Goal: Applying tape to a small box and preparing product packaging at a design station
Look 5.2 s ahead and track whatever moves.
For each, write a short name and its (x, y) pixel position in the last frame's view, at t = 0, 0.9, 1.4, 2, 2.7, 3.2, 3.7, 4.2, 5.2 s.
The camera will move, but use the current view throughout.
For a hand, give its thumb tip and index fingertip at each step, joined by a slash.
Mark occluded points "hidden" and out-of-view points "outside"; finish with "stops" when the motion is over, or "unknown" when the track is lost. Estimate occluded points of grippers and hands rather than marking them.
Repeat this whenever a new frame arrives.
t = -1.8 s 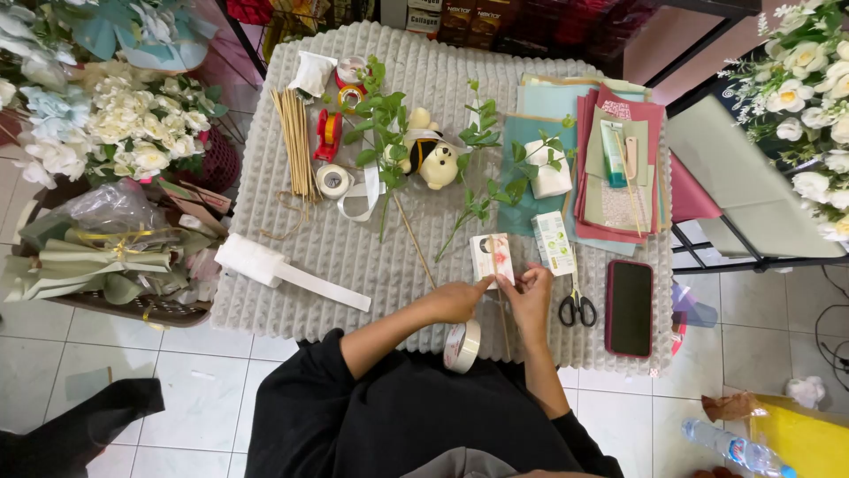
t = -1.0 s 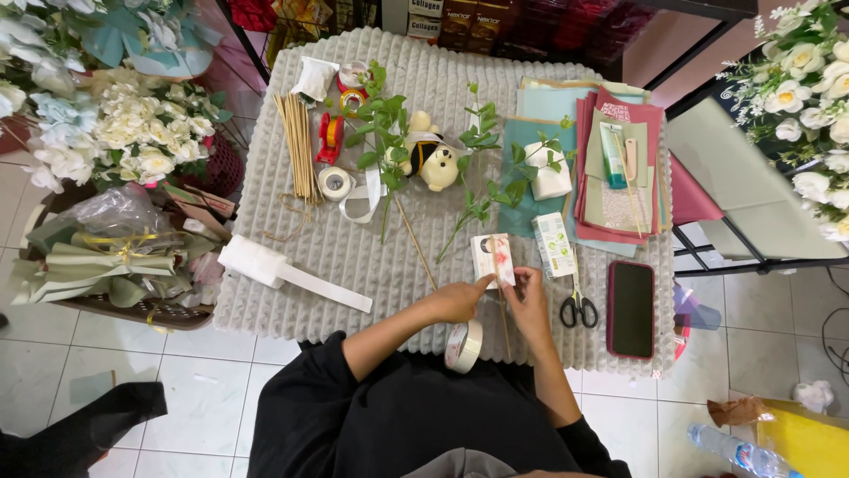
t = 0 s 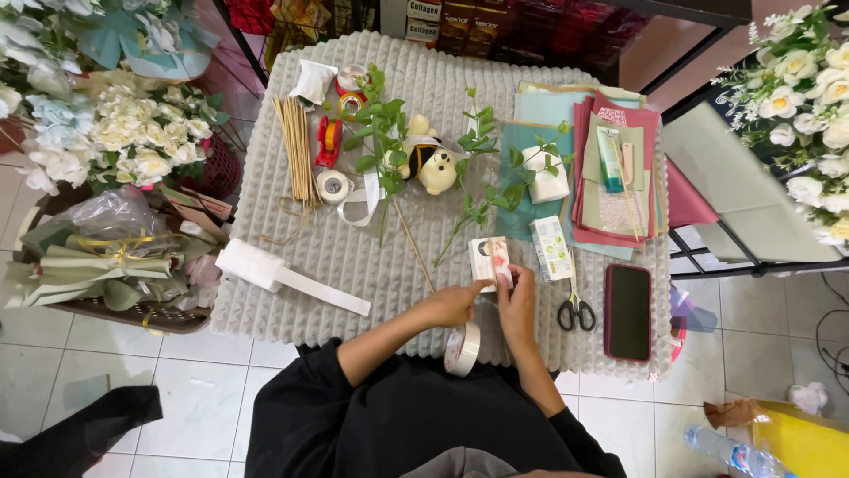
white and pink box with a portrait, on a skewer: (490, 263) (490, 264) (532, 258) (595, 158) stops
large roll of clear tape: (462, 348) (463, 350) (459, 353) (465, 345) (463, 343) (466, 334) (523, 294) (541, 241) (541, 243)
white and green carton with a teal end: (550, 248) (550, 248) (550, 248) (550, 248) (475, 273) (478, 275) (478, 276) (479, 274) (478, 301)
left hand: (470, 316)/(488, 284) (471, 319)/(488, 286) (469, 321)/(486, 299) (471, 325)/(481, 306) (470, 319)/(480, 300) (465, 311)/(474, 283) (493, 306)/(493, 264) (483, 307)/(471, 242) (482, 286)/(474, 267)
right hand: (500, 275)/(511, 267) (511, 294)/(505, 277) (539, 335)/(535, 336) (602, 217)/(623, 211) (471, 308)/(493, 273) (466, 334)/(483, 350) (513, 323)/(519, 325) (526, 262)/(534, 260) (481, 310)/(498, 287)

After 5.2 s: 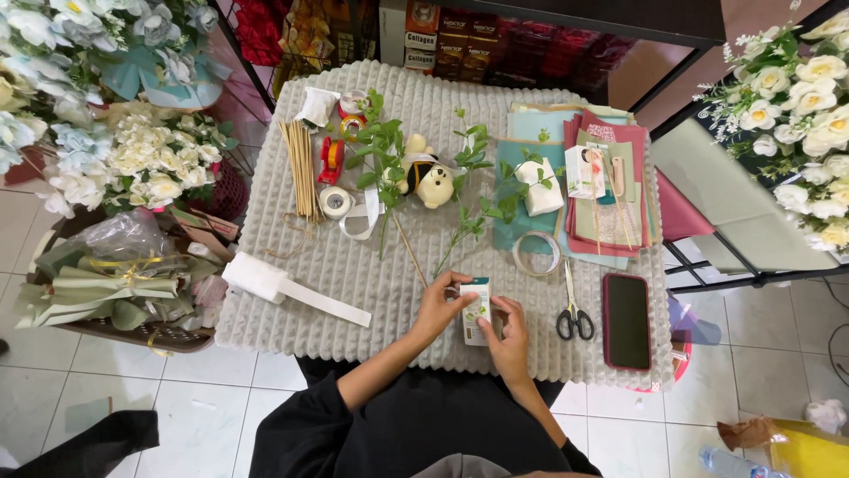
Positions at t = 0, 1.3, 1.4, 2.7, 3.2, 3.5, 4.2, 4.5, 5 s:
white and green carton with a teal end: (475, 311) (481, 302) (483, 303) (482, 303) (482, 294) (484, 284) (487, 287) stops
left hand: (478, 295)/(471, 277) (481, 311)/(468, 261) (484, 315)/(472, 263) (490, 320)/(484, 266) (486, 308)/(482, 257) (489, 313)/(483, 266) (492, 319)/(493, 292) (492, 321)/(487, 284) (487, 323)/(480, 282)
right hand: (478, 318)/(494, 296) (500, 305)/(505, 295) (501, 306)/(506, 299) (493, 301)/(496, 293) (491, 292)/(495, 290) (500, 288)/(504, 284) stops

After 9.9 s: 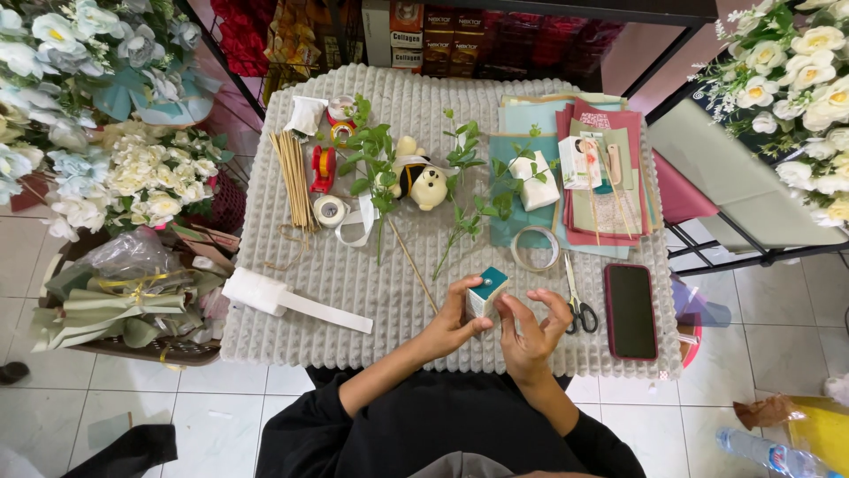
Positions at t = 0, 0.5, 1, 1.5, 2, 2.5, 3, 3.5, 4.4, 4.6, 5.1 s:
left hand: (490, 323)/(481, 284) (488, 324)/(480, 288) (486, 324)/(478, 289) (488, 327)/(480, 287) (490, 331)/(480, 292) (488, 329)/(479, 292) (491, 330)/(481, 293) (490, 331)/(481, 294) (491, 330)/(482, 294) (495, 333)/(487, 295) (499, 334)/(494, 297)

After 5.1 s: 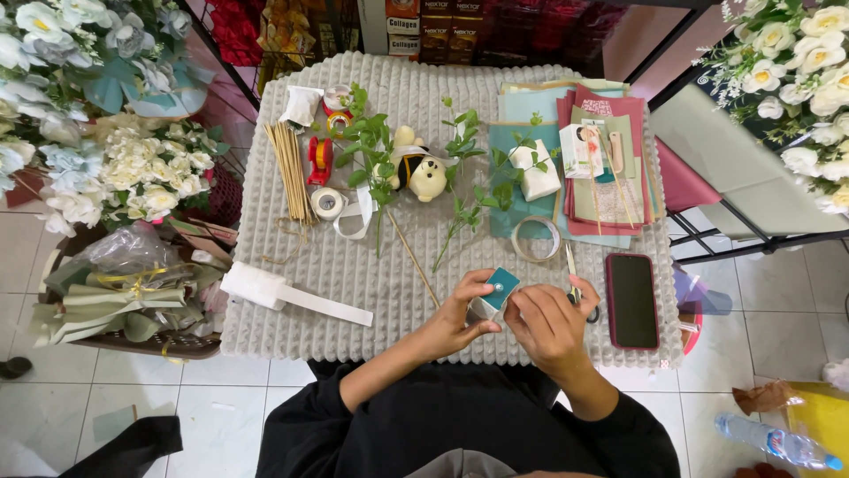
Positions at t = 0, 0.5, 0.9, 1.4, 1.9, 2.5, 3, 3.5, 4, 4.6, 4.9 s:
white and green carton with a teal end: (494, 295) (502, 297) (502, 299) (497, 295) (495, 295) (484, 297) (491, 303) (497, 305) (475, 300) (465, 280) (465, 279)
left hand: (499, 326)/(493, 289) (501, 330)/(500, 291) (502, 331)/(500, 289) (499, 326)/(496, 286) (497, 324)/(490, 280) (478, 297)/(467, 251) (482, 297)/(489, 270) (461, 282)/(490, 271) (489, 302)/(479, 264) (463, 271)/(459, 248) (466, 276)/(454, 244)
right hand: (511, 293)/(513, 300) (518, 300)/(521, 307) (517, 306)/(523, 312) (512, 299)/(515, 300) (518, 307)/(517, 313) (533, 360)/(541, 368) (527, 299)/(496, 283) (508, 290)/(501, 269) (527, 277)/(525, 266) (470, 320)/(471, 314) (475, 316)/(472, 306)

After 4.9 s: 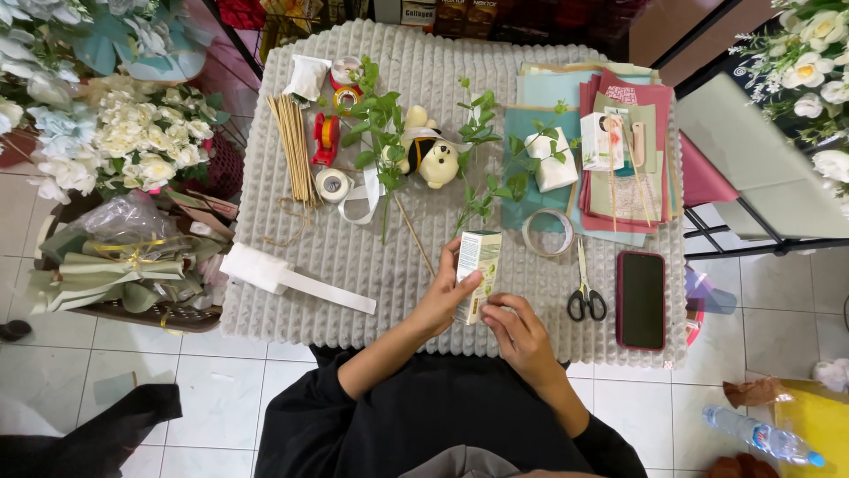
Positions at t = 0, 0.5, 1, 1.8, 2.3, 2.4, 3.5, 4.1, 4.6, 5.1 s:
white and green carton with a teal end: (478, 276) (479, 272) (486, 280) (484, 277) (483, 278) (482, 278) (502, 277) (510, 300) stops
left hand: (479, 273)/(466, 238) (486, 281)/(468, 241) (491, 288)/(474, 248) (489, 283)/(470, 243) (489, 283)/(470, 244) (488, 283)/(470, 243) (463, 272)/(446, 257) (511, 317)/(517, 301) (507, 320)/(509, 299) (507, 322)/(507, 298)
right hand: (487, 317)/(483, 306) (486, 317)/(484, 310) (489, 315)/(489, 314) (490, 318)/(489, 315) (490, 320)/(488, 317) (489, 320)/(487, 314) (503, 307)/(538, 261) (503, 318)/(522, 279) stops

